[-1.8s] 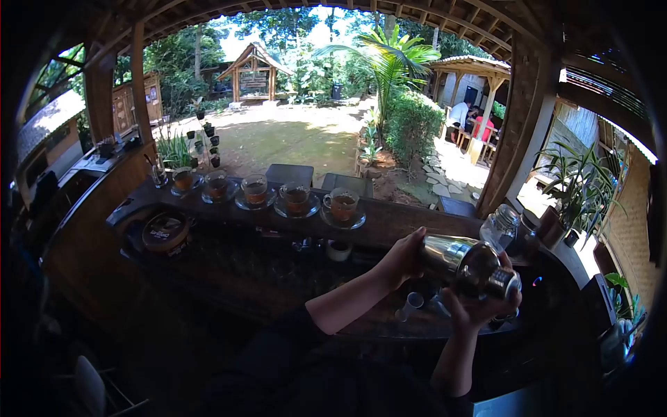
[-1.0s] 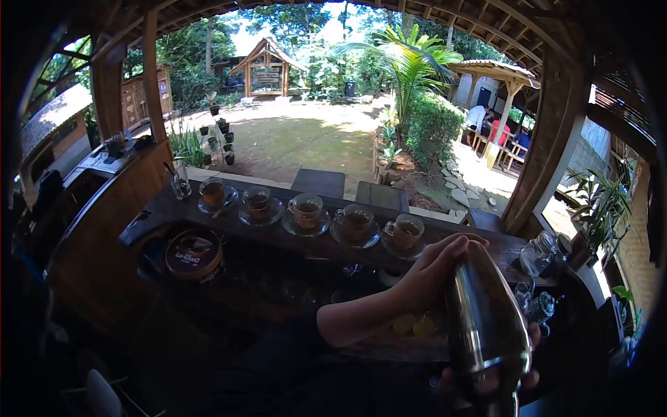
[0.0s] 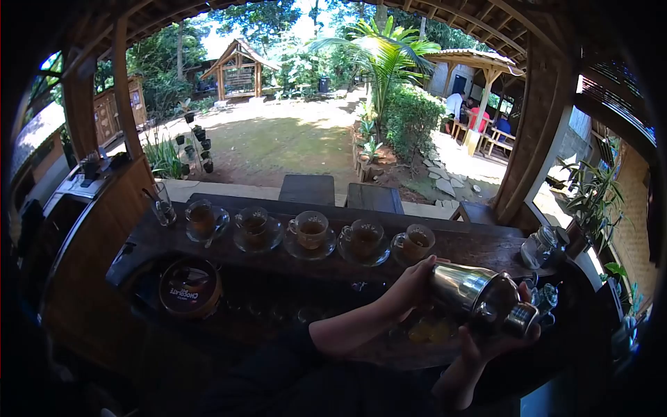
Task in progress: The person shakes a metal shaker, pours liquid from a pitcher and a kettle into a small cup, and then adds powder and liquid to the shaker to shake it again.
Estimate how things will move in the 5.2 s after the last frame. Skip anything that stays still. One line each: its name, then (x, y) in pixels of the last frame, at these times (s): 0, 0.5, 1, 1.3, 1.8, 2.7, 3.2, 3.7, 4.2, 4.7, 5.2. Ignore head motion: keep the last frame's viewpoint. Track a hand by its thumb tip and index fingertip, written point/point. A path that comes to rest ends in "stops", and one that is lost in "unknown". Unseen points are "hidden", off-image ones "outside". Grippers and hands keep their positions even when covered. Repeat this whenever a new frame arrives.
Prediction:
stainless steel cocktail shaker: (483, 296) (520, 306) (586, 360) (561, 315) (490, 346) (296, 365) (208, 377) (166, 396) (177, 413) outside outside
left hand: (435, 257)/(449, 268) (480, 265)/(488, 273) (582, 307)/(583, 300) (526, 296)/(532, 297) (455, 321)/(473, 307) (289, 299)/(330, 286) (200, 297)/(225, 284) (143, 336)/(169, 304) (155, 307)/(178, 317) (255, 311)/(293, 318) (418, 359)/(449, 350)
right hand: (460, 327)/(539, 317) (508, 323)/(567, 313) (573, 365)/(612, 333) (557, 346)/(599, 316) (501, 382)/(534, 368) (324, 405)/outside outside outside outside outside unknown

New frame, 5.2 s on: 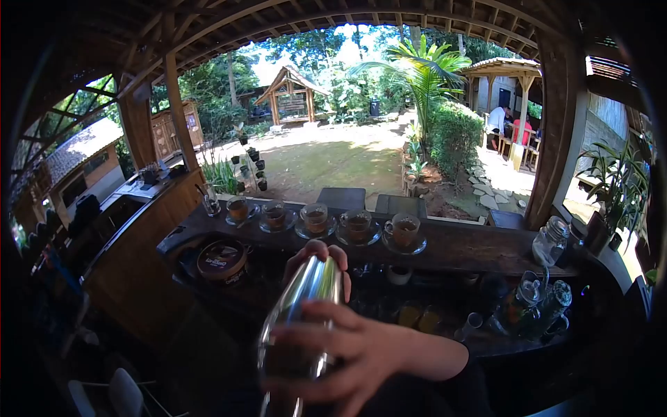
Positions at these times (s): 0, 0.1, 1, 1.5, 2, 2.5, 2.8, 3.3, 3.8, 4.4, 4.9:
stainless steel cocktail shaker: (302, 325) (313, 296) (372, 293) (281, 267) (227, 243) (213, 245) (242, 223) (282, 262) (502, 307) (571, 327) (562, 292)
left hand: (297, 252)/(322, 253) (314, 265)/(339, 262) (335, 274)/(354, 263) (270, 239)/(283, 228) (231, 207)/(254, 200) (211, 212)/(235, 203) (226, 213)/(250, 206) (293, 228)/(317, 222) (466, 240)/(485, 248) (549, 254)/(559, 256) (527, 245)/(539, 258)
right hand: (313, 400)/(289, 416) (325, 335)/(307, 339) (375, 333)/(408, 317) (278, 298)/(273, 287) (222, 289)/(196, 289) (207, 306)/(191, 295) (239, 247)/(225, 224) (277, 302)/(249, 301) (458, 344)/(541, 352) (545, 338)/(611, 319) (531, 316)/(599, 329)

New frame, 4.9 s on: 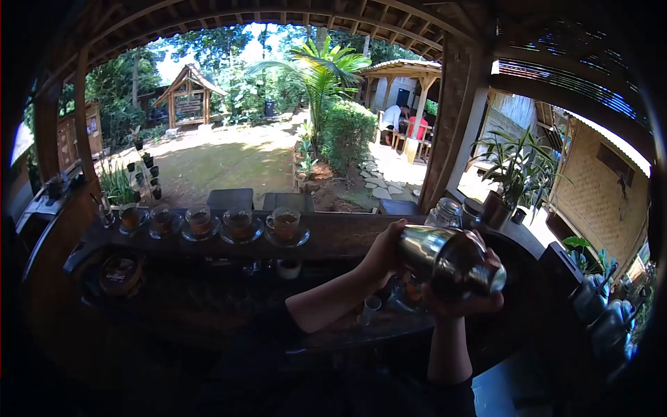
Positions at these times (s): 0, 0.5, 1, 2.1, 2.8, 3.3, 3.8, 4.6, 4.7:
stainless steel cocktail shaker: (450, 261) (421, 253) (372, 237) (444, 323) (457, 270) (400, 269) (202, 267) (109, 252) (98, 263)
left hand: (404, 221)/(422, 233) (378, 203)/(396, 220) (345, 211)/(366, 231) (418, 218)/(446, 223) (416, 221)/(431, 229) (366, 199)/(391, 207) (203, 215)/(231, 213) (122, 241)/(126, 236) (109, 238)/(113, 233)
right hand: (417, 286)/(502, 288) (380, 280)/(487, 283) (318, 254)/(398, 243) (506, 379)/(488, 307) (429, 308)/(497, 302) (365, 291)/(428, 262) (191, 306)/(169, 316) (104, 278)/(82, 266) (93, 286)/(70, 279)

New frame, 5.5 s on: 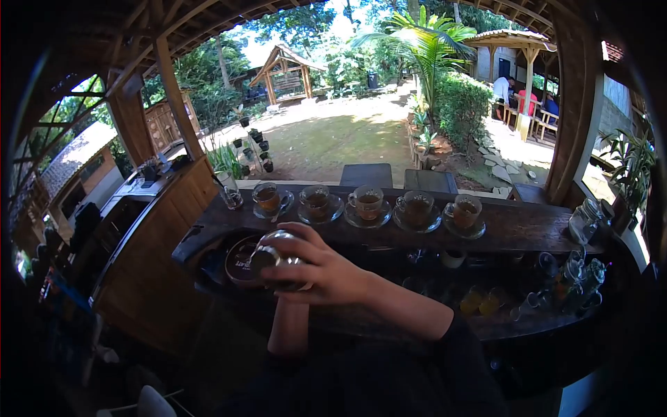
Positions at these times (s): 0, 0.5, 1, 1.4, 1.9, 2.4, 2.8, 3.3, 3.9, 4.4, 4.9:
stainless steel cocktail shaker: (281, 260) (421, 252) (556, 282) (557, 289) (452, 296) (337, 311) (282, 293) (256, 305) (311, 254) (433, 297) (507, 337)
left hand: (267, 242)/(290, 234) (385, 227)/(412, 225) unknown
right hand: (288, 301)/(262, 294) (436, 293)/(449, 282) (537, 329)/(583, 315) (538, 340)/(578, 330) (473, 343)/(527, 346) (359, 364)/(352, 393) (281, 337)/(259, 351) (255, 363)/(229, 386) (306, 304)/(300, 292) (446, 353)/(470, 353) (523, 389)/(537, 400)

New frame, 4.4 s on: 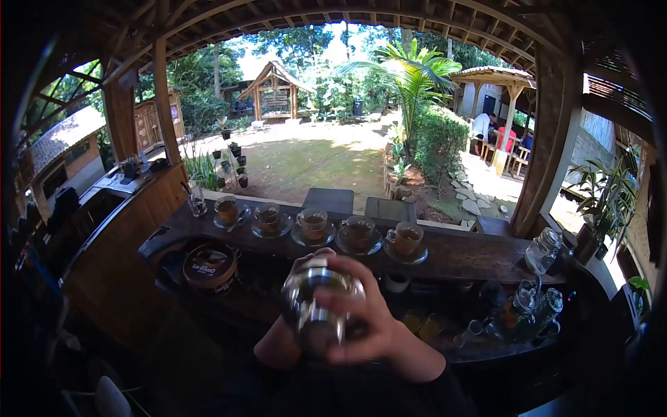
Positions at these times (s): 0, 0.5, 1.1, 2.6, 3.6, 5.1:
stainless steel cocktail shaker: (322, 300) (390, 348) (433, 354) (225, 250) (251, 292) (548, 343)
left hand: (308, 270)/(330, 255) (347, 275)/(384, 269) (388, 288)/(417, 281) (221, 233)/(237, 232) (247, 238)/(265, 230) (526, 280)/(536, 267)
right hand: (317, 346)/(319, 342) (408, 404)/(410, 416) (454, 406)/outside (225, 286)/(207, 276) (262, 336)/(237, 346) (523, 366)/(587, 343)

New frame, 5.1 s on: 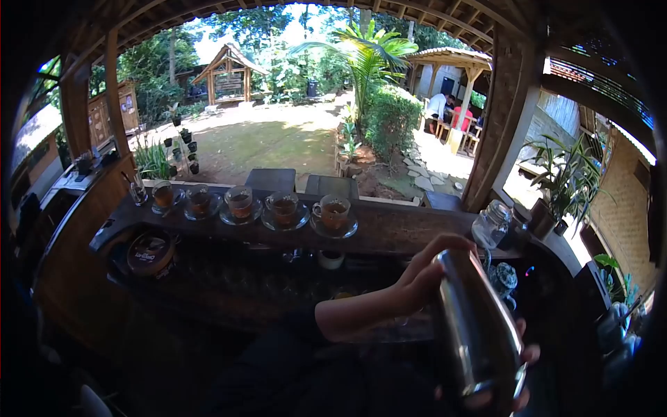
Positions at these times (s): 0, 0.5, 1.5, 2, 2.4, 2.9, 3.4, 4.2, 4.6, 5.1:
stainless steel cocktail shaker: (477, 332) (447, 304) (467, 265) (509, 305) (513, 274) (511, 278) (471, 305) (430, 252) (339, 301) (300, 312)
left hand: (442, 252)/(463, 238) (409, 216)/(439, 222) (425, 225)/(449, 242) (469, 251)/(487, 262) (466, 248)/(483, 260) (463, 248)/(482, 261) (425, 227)/(450, 245) (376, 226)/(401, 245) (323, 329)/(324, 286) (310, 339)/(288, 299)
right hand: (443, 359)/(531, 337) (405, 330)/(504, 352) (428, 299)/(513, 303) (480, 346)/(558, 331) (509, 311)/(562, 282) (502, 314)/(568, 291) (447, 332)/(542, 305) (424, 283)/(514, 264) (328, 323)/(352, 286) (296, 317)/(300, 289)

